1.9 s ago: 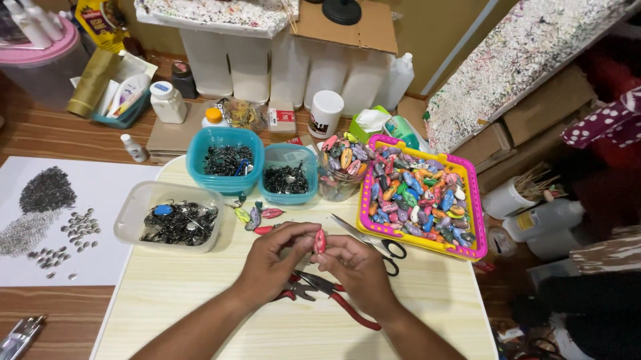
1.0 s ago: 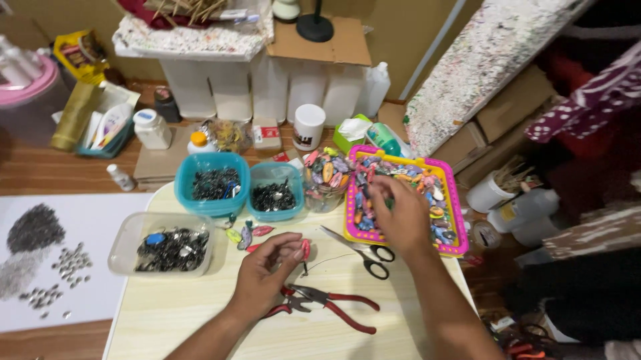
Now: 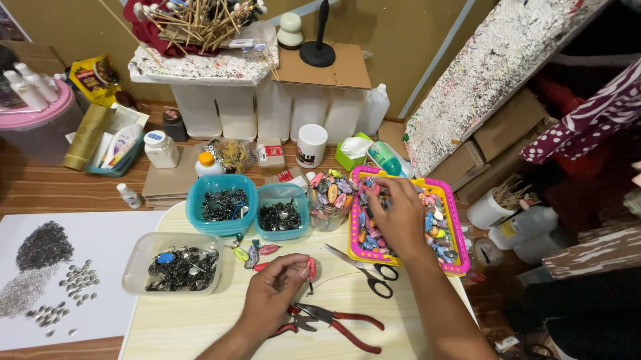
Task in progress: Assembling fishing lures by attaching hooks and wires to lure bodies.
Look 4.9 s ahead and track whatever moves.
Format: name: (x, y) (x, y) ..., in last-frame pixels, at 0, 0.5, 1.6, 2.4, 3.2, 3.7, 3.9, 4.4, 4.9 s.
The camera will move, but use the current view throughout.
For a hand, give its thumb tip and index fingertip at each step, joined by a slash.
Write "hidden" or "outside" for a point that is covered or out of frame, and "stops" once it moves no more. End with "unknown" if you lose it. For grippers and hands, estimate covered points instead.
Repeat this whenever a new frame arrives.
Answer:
pink patterned lure body: (367, 187) (329, 266) (318, 278) (320, 281) (324, 279) (325, 279) (323, 280) (316, 278) (326, 275)
left hand: (305, 276)/(308, 260) (305, 281)/(313, 268) (309, 290)/(317, 273) (310, 290)/(319, 277) (311, 292)/(321, 279) (310, 290)/(320, 280) (309, 289)/(321, 280) (311, 293)/(317, 282) (307, 288)/(313, 275)
right hand: (370, 194)/(378, 182) (332, 278)/(333, 260) (317, 297)/(321, 274) (316, 298)/(320, 274) (320, 296)/(327, 266) (321, 295)/(328, 267) (319, 296)/(325, 267) (317, 300)/(317, 265) (325, 287)/(324, 266)

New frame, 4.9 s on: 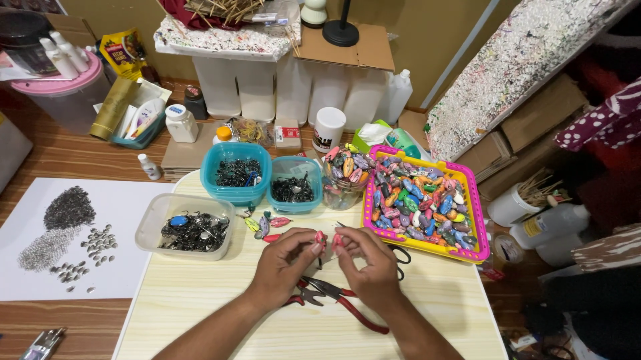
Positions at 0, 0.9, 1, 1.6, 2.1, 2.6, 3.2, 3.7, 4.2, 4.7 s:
pink lure body with black hook: (319, 238) (316, 240) (316, 239) (328, 247) (333, 249) (332, 253) (336, 262) (336, 264) (337, 256) (337, 262)
pink patterned lure body: (338, 240) (397, 209) (397, 209) hidden hidden hidden hidden hidden hidden hidden
left hand: (318, 251)/(325, 240) (314, 250)/(322, 225) (315, 250)/(321, 226) (319, 255)/(325, 243) (320, 258)/(326, 250) (317, 261)/(320, 251) (324, 271)/(326, 272) (322, 270)/(321, 272) (320, 263)/(321, 267) (325, 269)/(324, 268)
right hand: (336, 252)/(336, 231) (394, 213)/(398, 200) (394, 212)/(397, 200) (330, 258)/(331, 246) (333, 256)/(333, 250) (335, 259)/(334, 251) (340, 269)/(336, 260) (338, 272)/(336, 265) (352, 259)/(351, 262) (341, 269)/(340, 265)

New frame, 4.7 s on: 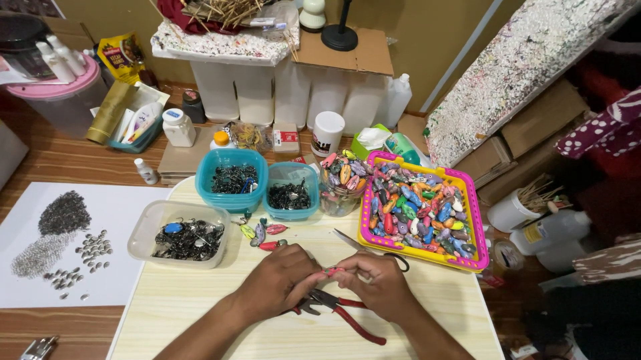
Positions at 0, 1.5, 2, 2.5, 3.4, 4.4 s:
left hand: (320, 279)/(319, 277) (316, 268)/(321, 266) (318, 270)/(325, 260) (319, 271)/(326, 262) (319, 269)/(327, 263) (318, 266)/(328, 255)
right hand: (338, 278)/(336, 274) (342, 273)/(340, 264) (333, 278)/(337, 256) (333, 278)/(341, 269) (333, 281)/(339, 271) (330, 285)/(336, 272)

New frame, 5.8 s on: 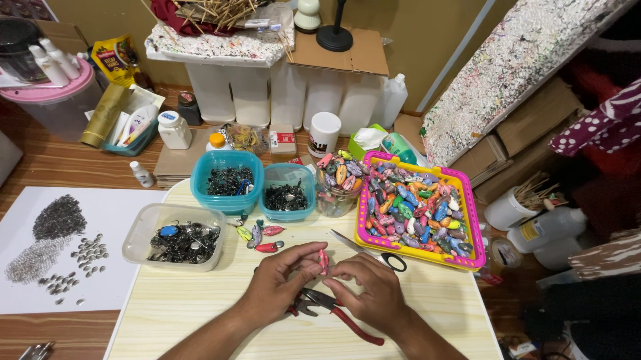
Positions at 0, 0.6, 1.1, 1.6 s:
left hand: (316, 271)/(326, 246) (318, 275)/(323, 254) (317, 277)/(323, 251) (311, 269)/(314, 234)
right hand: (328, 285)/(333, 275) (330, 283)/(332, 256) (328, 281)/(332, 252) (330, 279)/(329, 251)

